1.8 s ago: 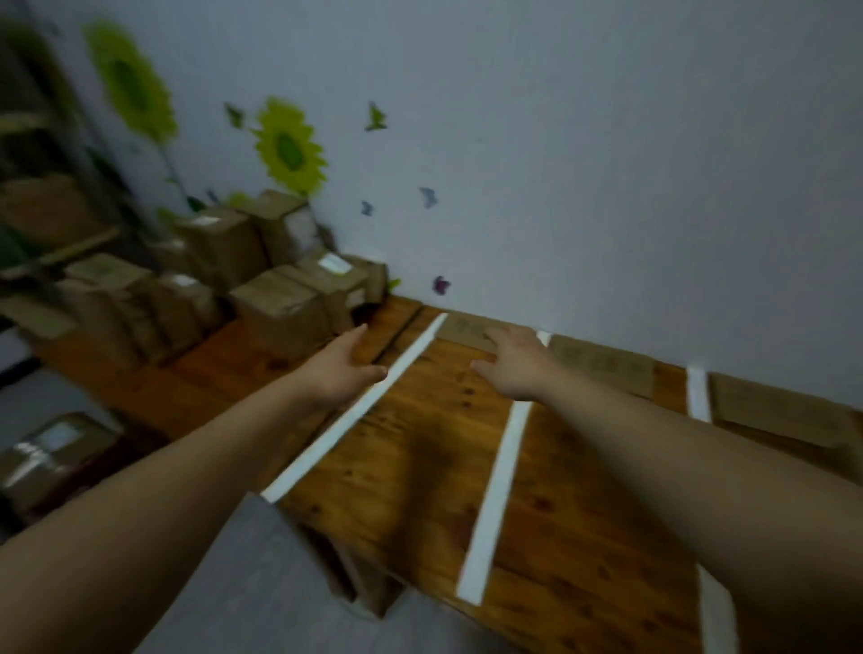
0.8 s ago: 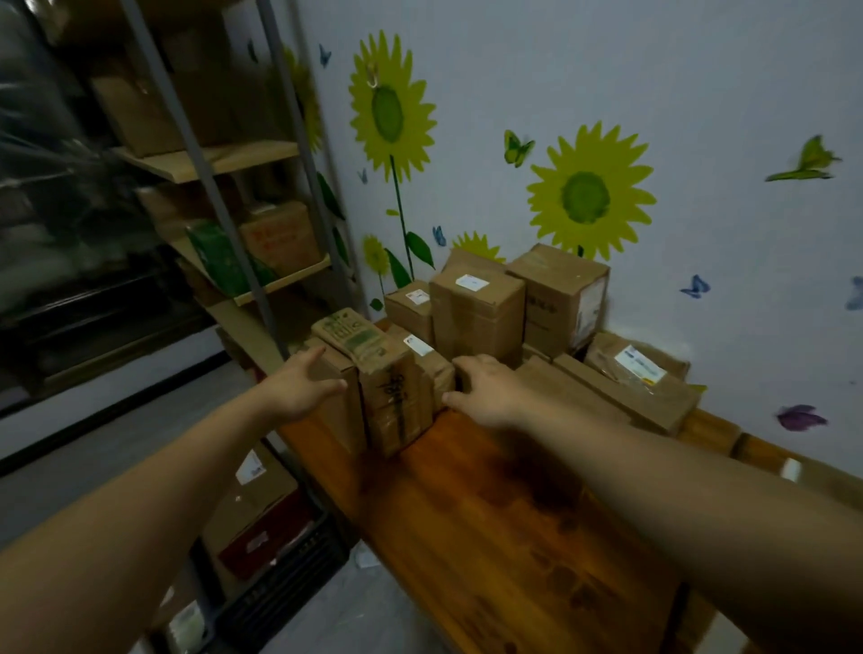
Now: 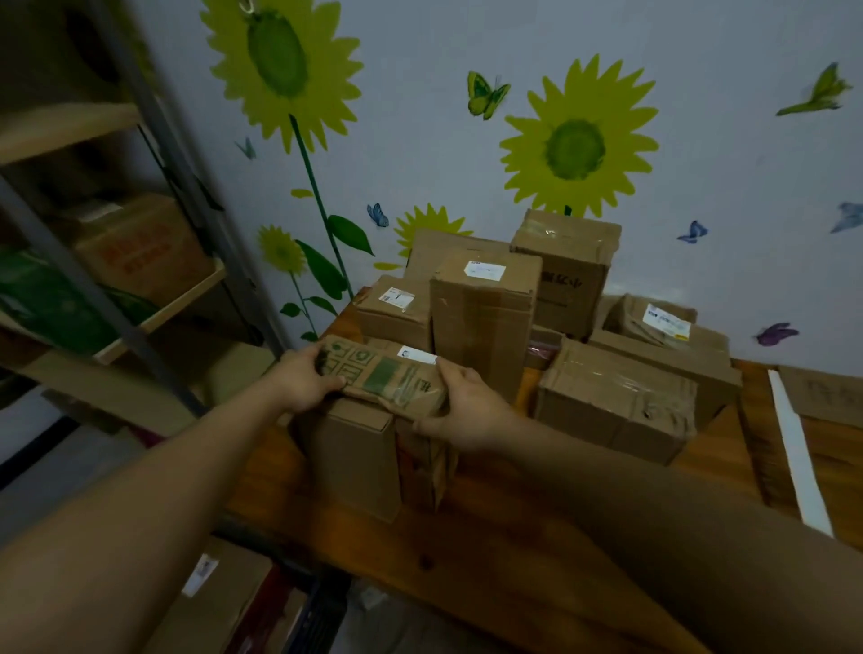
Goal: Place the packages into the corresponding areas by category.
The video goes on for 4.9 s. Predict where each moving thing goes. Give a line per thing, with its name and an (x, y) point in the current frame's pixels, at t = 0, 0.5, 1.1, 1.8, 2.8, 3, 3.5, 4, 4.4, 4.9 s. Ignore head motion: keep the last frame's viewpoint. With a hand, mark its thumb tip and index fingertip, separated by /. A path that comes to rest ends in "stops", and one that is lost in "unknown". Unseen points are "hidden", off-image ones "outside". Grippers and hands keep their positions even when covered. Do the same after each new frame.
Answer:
cardboard box with green and red print: (398, 402) (481, 454) (612, 514) (660, 557) hidden hidden outside outside outside outside
left hand: (345, 380)/(324, 342) (444, 392)/(419, 358) (576, 475)/(547, 431) (535, 639)/(520, 562) unknown
right hand: (410, 423)/(438, 352) (553, 469)/(566, 396) (745, 539)/(740, 525) outside unknown

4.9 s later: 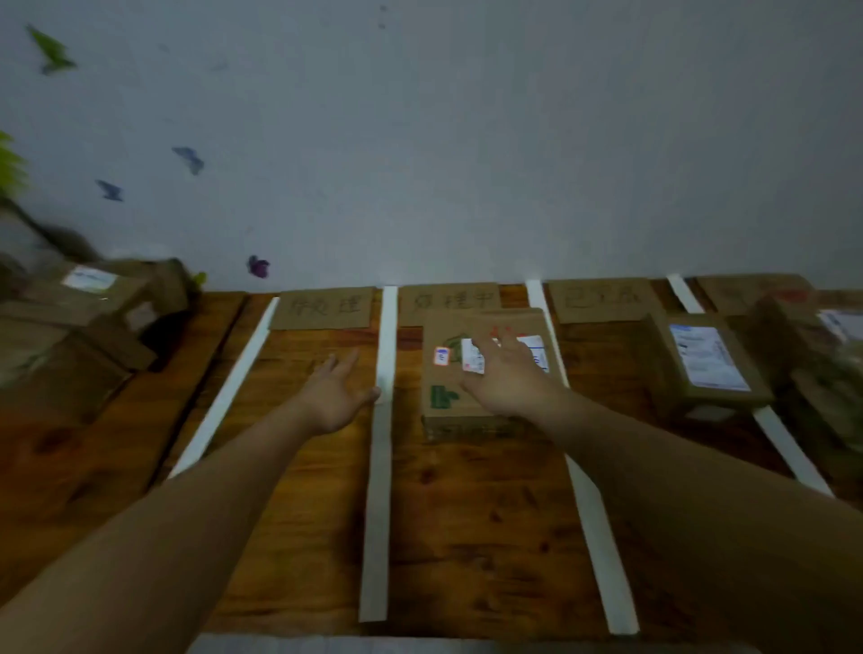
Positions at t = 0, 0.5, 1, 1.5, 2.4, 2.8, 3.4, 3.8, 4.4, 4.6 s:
flat cardboard box with white label: outside outside outside outside outside outside outside outside (115, 568) (175, 533)
left hand: (381, 382)/(352, 346) outside outside outside outside outside outside outside outside outside/(45, 504)
right hand: (458, 372)/(473, 332) (5, 401)/(75, 343) outside outside outside outside outside outside outside outside/(81, 621)

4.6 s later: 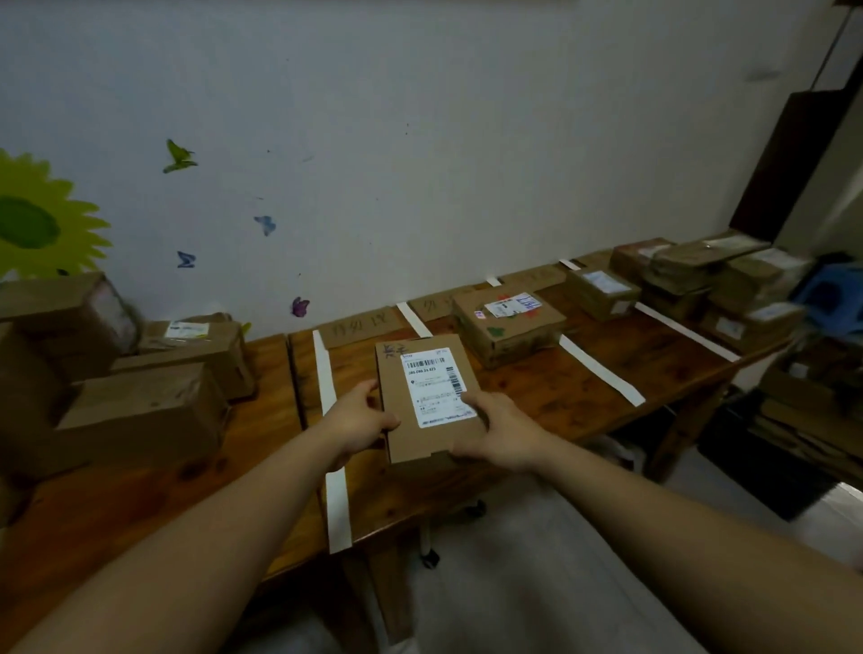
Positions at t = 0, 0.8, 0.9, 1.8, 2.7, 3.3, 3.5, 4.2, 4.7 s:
flat cardboard box with white label: (429, 401) (396, 358) (400, 361) (406, 357) stops
flat cardboard box with white label: outside outside outside outside outside outside outside outside (49, 431)
left hand: (399, 421)/(380, 377) (397, 394)/(382, 354) (403, 393)/(385, 355) (342, 391)/(327, 378) (220, 366)/(186, 343) outside outside outside outside
right hand: (449, 444)/(461, 391) (411, 384)/(414, 357) (414, 385)/(415, 359) (408, 375)/(403, 355) (286, 349)/(290, 327) outside outside outside outside/(28, 433)

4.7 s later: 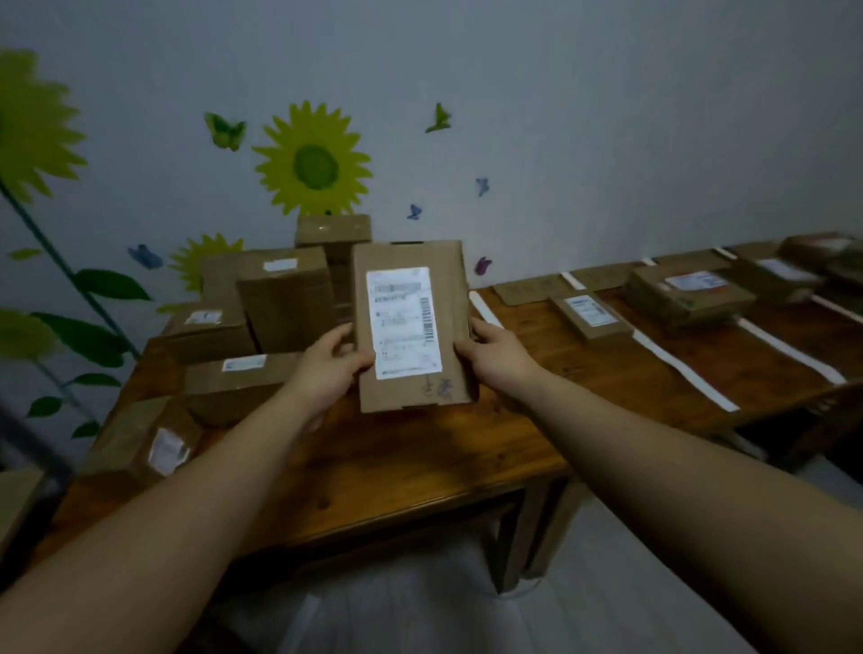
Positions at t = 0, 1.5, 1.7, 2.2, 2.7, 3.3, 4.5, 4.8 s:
flat cardboard box with white label: (411, 325) (541, 333) (538, 330) (535, 319) stops
tall cardboard box with labels and red sticker: (287, 299) (287, 299) (287, 299) (287, 299) (287, 299) (297, 310) (296, 275) (322, 234)
left hand: (377, 347)/(354, 317) (557, 346)/(544, 326) (553, 346)/(537, 326) (490, 305)/(466, 281) (285, 385)/(239, 354) (249, 273)/(214, 271) (204, 283)/(208, 281) (286, 340)/(264, 293)
right hand: (455, 338)/(457, 315) (579, 340)/(574, 333) (575, 338)/(568, 333) (514, 295)/(509, 291) (375, 335)/(370, 319) (305, 252)/(331, 248) (305, 239)/(335, 248) (380, 326)/(399, 267)

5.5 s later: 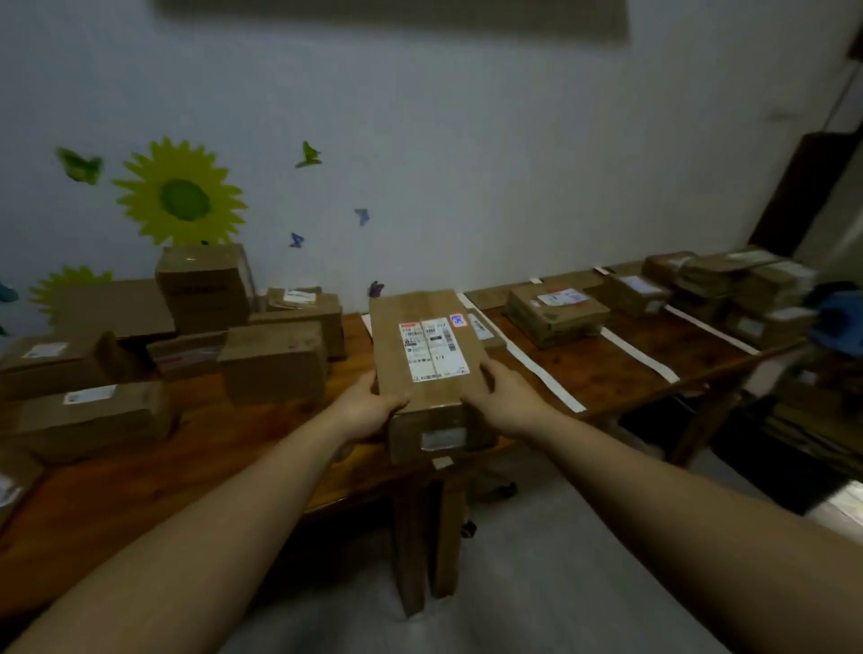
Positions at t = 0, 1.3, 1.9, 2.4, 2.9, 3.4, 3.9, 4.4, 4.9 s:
tall cardboard box with labels and red sticker: (429, 371) (521, 384) (517, 369) stops
long taped cardboard box with yellowish label: (94, 418) (94, 418) (94, 418) (94, 418) (104, 413) (130, 425) (165, 451) (195, 363) (362, 348)
left hand: (410, 391)/(394, 367) (544, 403)/(514, 372) (398, 365)/(364, 343) (122, 413)/(85, 396) (64, 393)/(46, 387) (87, 396)/(53, 407) (99, 449)/(100, 453) (109, 392)/(73, 347) (346, 347)/(320, 330)
right hand: (455, 387)/(469, 356) (571, 386)/(566, 373) (444, 344)/(440, 325) (216, 374)/(224, 351) (123, 384)/(135, 360) (156, 421)/(154, 383) (164, 426)/(202, 415) (220, 370)/(250, 317) (388, 355)/(403, 351)

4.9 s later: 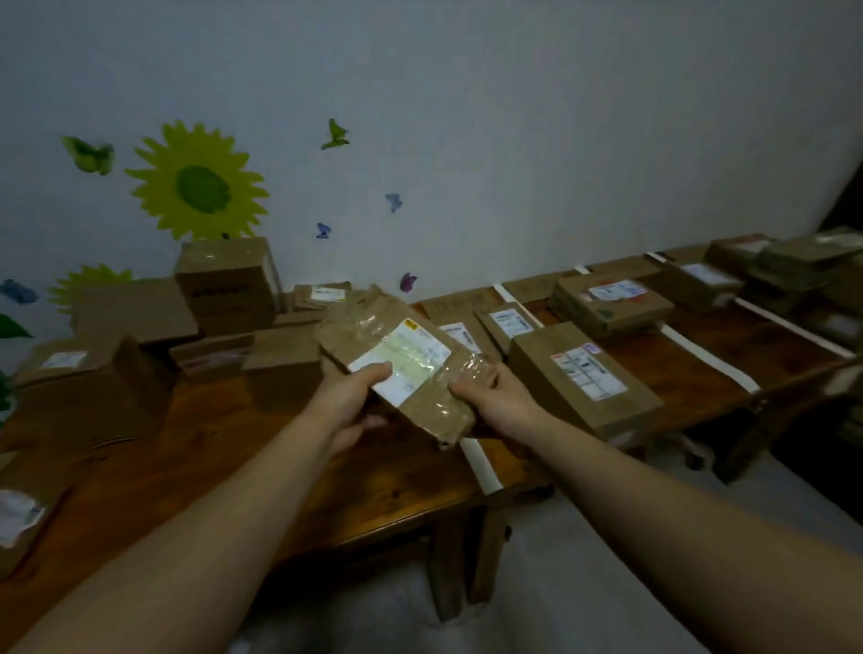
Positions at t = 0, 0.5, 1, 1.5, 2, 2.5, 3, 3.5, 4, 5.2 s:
long taped cardboard box with yellowish label: (405, 364) (483, 385) (507, 406) (503, 390) (503, 390) (503, 390) (503, 390) (503, 390) (503, 390) hidden
small taped cardboard box with torn white label: (24, 510) (24, 510) (24, 510) (24, 510) (24, 510) (24, 510) (12, 514) (21, 400) (262, 347) (715, 330)
left hand: (389, 369)/(357, 345) (481, 378)/(464, 367) (514, 417)/(494, 396) (460, 400)/(426, 372) (133, 462)/(76, 435) outside outside outside (183, 357)/(197, 349) (712, 311)/(685, 296)
right hand: (440, 382)/(455, 373) (494, 420)/(505, 374) (524, 433)/(525, 404) (506, 415)/(502, 395) (250, 422)/(261, 391) (67, 469)/(88, 435) (6, 473)/(40, 448) outside (218, 368)/(265, 332) (748, 319)/(770, 297)

